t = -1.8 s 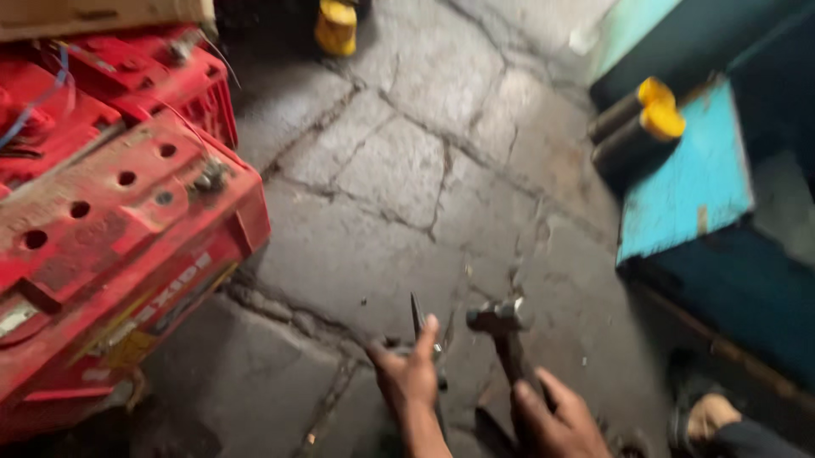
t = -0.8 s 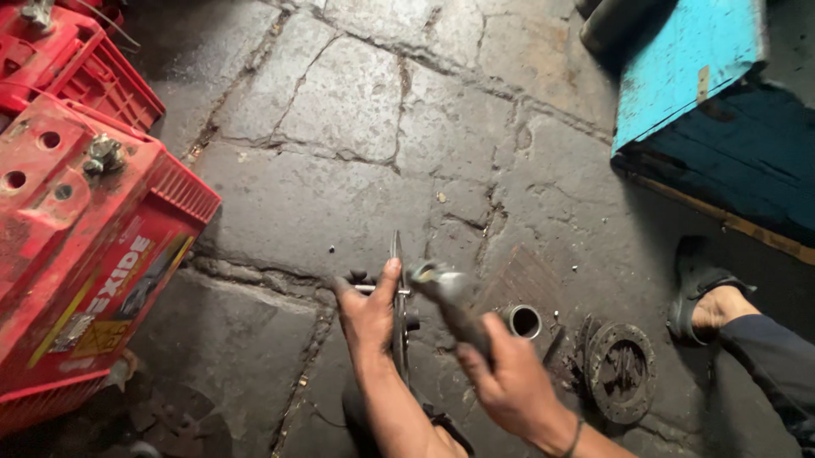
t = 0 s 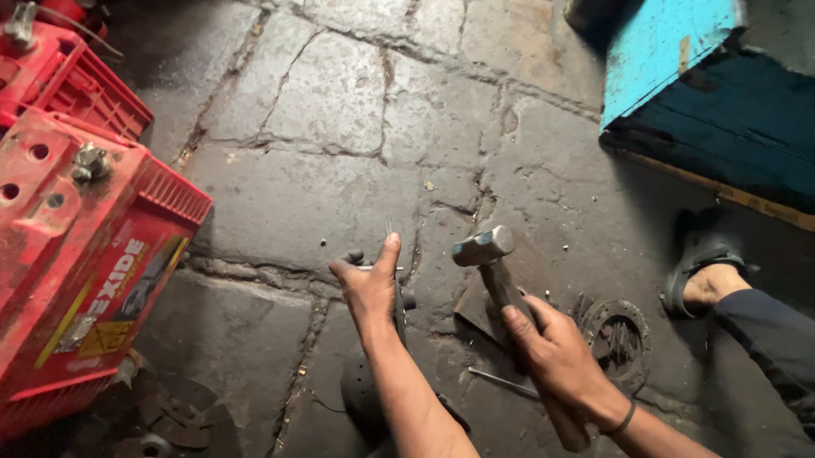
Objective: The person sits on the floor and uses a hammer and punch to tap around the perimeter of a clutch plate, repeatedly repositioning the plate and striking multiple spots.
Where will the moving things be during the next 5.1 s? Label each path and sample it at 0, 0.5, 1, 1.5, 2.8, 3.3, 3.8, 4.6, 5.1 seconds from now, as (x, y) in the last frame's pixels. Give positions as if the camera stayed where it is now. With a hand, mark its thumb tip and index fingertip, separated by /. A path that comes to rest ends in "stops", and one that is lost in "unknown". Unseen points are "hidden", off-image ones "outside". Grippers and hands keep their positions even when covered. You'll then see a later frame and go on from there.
wooden-handled hammer: (512, 312) (554, 358) outside outside (687, 375) (584, 375) (541, 355) (531, 309) (570, 321)
grey riveted clutch plate: (397, 295) (418, 266) (526, 267) (620, 291) (511, 312) (452, 299) (443, 304) (424, 313) (456, 315)
small steel punch: (365, 268) (388, 253) (505, 237) (657, 261) hidden (436, 267) (423, 271) (458, 268) (482, 266)
left hand: (394, 240)/(355, 254) (411, 236)/(380, 248) (526, 246)/(507, 236) (662, 261)/(652, 248) (580, 260)/(554, 257) (449, 264)/(423, 266) (438, 269)/(415, 271) (389, 284)/(377, 305) (502, 264)/(487, 271)
right hand: (508, 313)/(504, 319) (533, 374)/(538, 372) outside outside (682, 384)/(681, 405) (573, 350)/(562, 358) (535, 335)/(523, 340) (528, 290)/(520, 297) (567, 302)/(557, 308)

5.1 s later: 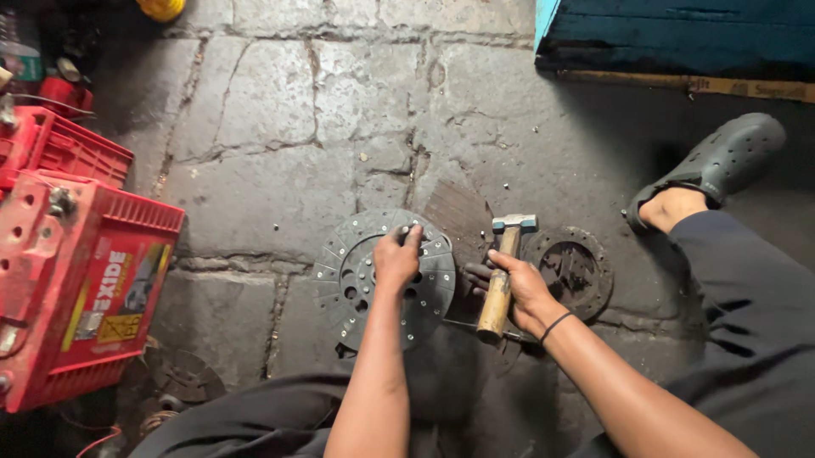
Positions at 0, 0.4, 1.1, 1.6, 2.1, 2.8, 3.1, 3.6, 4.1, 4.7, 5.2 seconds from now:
wooden-handled hammer: (502, 271) (512, 285) (490, 314) (486, 326) (494, 257) (504, 254) (487, 284) (481, 279) (578, 209) (565, 188) (500, 261)
small steel punch: (404, 233) (426, 239) (430, 241) (436, 246) (451, 244) (448, 250) (446, 249) (448, 252) (454, 250) (450, 251) (444, 243)
left hand: (418, 228)/(415, 236) (438, 234)/(434, 232) (442, 239)/(436, 236) (436, 254)/(437, 236) (451, 262)/(445, 243) stops
right hand: (493, 253)/(490, 260) (499, 266)/(494, 273) (473, 321)/(490, 313) (466, 330)/(484, 322) (473, 277)/(493, 261) (477, 271)/(488, 264) (468, 284)/(492, 288) (465, 279)/(483, 255) (494, 230)/(514, 218) (482, 230)/(503, 221) (490, 280)/(508, 266)

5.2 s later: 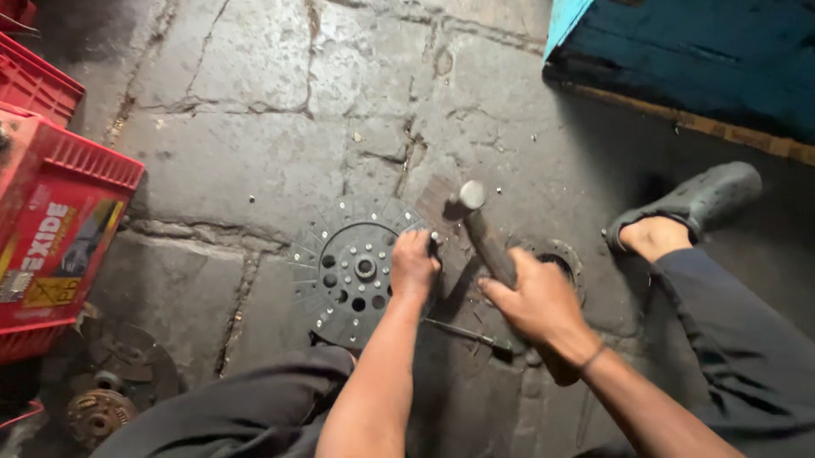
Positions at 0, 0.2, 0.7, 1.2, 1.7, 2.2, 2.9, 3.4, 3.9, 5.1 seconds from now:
wooden-handled hammer: (502, 270) (662, 212) (505, 269) (484, 282) (598, 257) (524, 220) (541, 217) (483, 288) (487, 272) (632, 229)
small steel punch: (433, 242) (438, 251) (434, 243) (438, 248) (436, 251) (438, 245) (438, 250) stops
right hand: (490, 288)/(508, 276) (545, 234)/(560, 231) (483, 275)/(511, 273) (466, 301)/(495, 291) (510, 251)/(518, 240) (495, 260)/(518, 249) (499, 259)/(525, 250) (465, 302)/(490, 283) (471, 288)/(495, 278) (542, 248)/(558, 232)

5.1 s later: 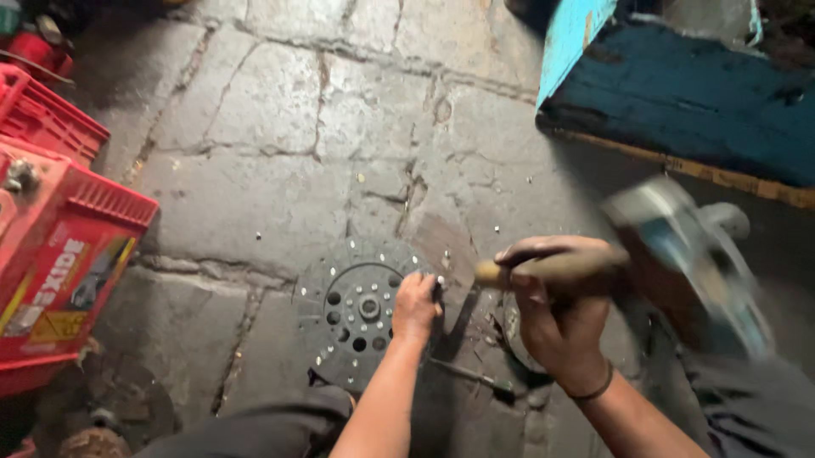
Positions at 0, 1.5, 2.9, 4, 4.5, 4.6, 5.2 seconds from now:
wooden-handled hammer: (611, 267) (600, 264) (575, 364) (523, 252) (522, 238) (503, 254) (504, 278)
grey riveted clutch plate: (368, 310) (364, 310) (364, 287) (432, 221) (434, 221) (433, 220) (417, 228)
small steel punch: (438, 286) (434, 286) (339, 219) (401, 195) (400, 199) (401, 198) (382, 198)
left hand: (435, 302)/(435, 286) (436, 292)/(431, 280) (375, 224)/(365, 222) (422, 184)/(410, 201) (422, 188)/(412, 203) (424, 188)/(413, 200) (405, 186)/(398, 209)
right hand: (530, 284)/(545, 269) (513, 269)/(522, 253) (556, 353)/(560, 374) (503, 286)/(523, 276) (503, 271)/(523, 266) (481, 276)/(507, 270) (481, 278)/(493, 281)

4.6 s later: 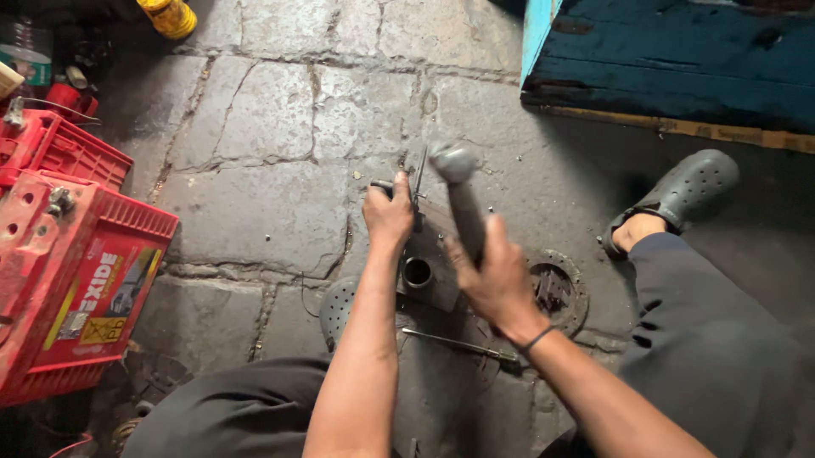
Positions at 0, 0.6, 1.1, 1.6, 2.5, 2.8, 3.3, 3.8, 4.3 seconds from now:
wooden-handled hammer: (467, 223) (469, 245) (480, 240) (520, 256) (468, 265) (461, 274) (464, 286) (463, 282) (451, 283)
grey riveted clutch plate: (415, 204) (402, 212) (441, 248) (450, 246) (386, 294) (385, 300) (386, 294) (385, 303) (381, 306)
small steel punch: (383, 186) (368, 188) (438, 213) (358, 233) hidden hidden (314, 271) (304, 286) (332, 278)
left hand: (402, 174)/(397, 187) (386, 174)/(384, 197) (459, 208)/(452, 216) (365, 221)/(376, 230) (315, 288)/(326, 301) (317, 294)/(325, 310) (324, 261)/(315, 279) (315, 280)/(309, 301) (309, 289)/(299, 306)
right hand: (446, 243)/(475, 238) (446, 246)/(461, 249) (451, 248)/(480, 241) (492, 249)/(503, 250) (447, 262)/(456, 264) (441, 273)/(449, 274) (440, 289)/(454, 292) (439, 283)/(450, 282) (430, 291)/(457, 277)

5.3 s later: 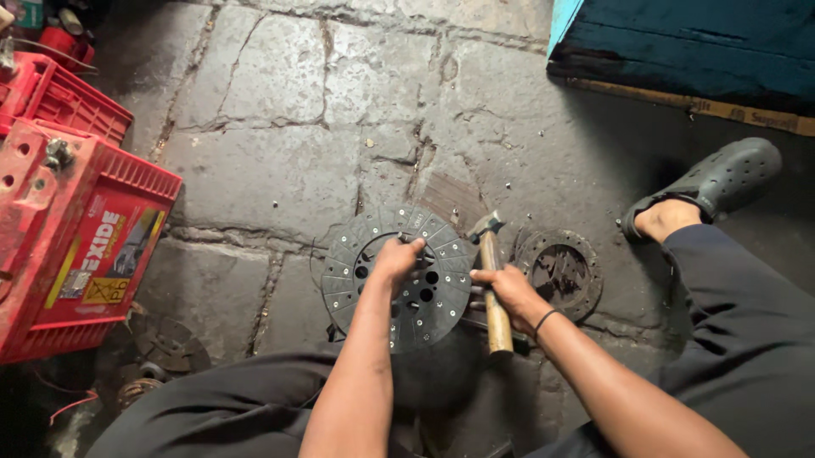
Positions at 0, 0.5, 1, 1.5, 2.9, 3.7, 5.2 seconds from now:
wooden-handled hammer: (493, 280) (484, 278) (479, 279) (486, 270) (506, 214) (523, 193) (532, 186)
small steel punch: (406, 239) (419, 244) (422, 249) (437, 245) (444, 249) stops
left hand: (424, 239)/(425, 250) (434, 243)/(423, 246) (437, 247)/(431, 247) (444, 248)/(431, 250) (445, 252)/(436, 250) (442, 261)/(436, 255) (444, 260)/(436, 255)
right hand: (474, 273)/(480, 272) (462, 276)/(474, 275) (458, 279)/(474, 274) (466, 278)/(490, 268) (491, 248)/(504, 237) (492, 235)/(510, 227) (495, 231)/(511, 223)

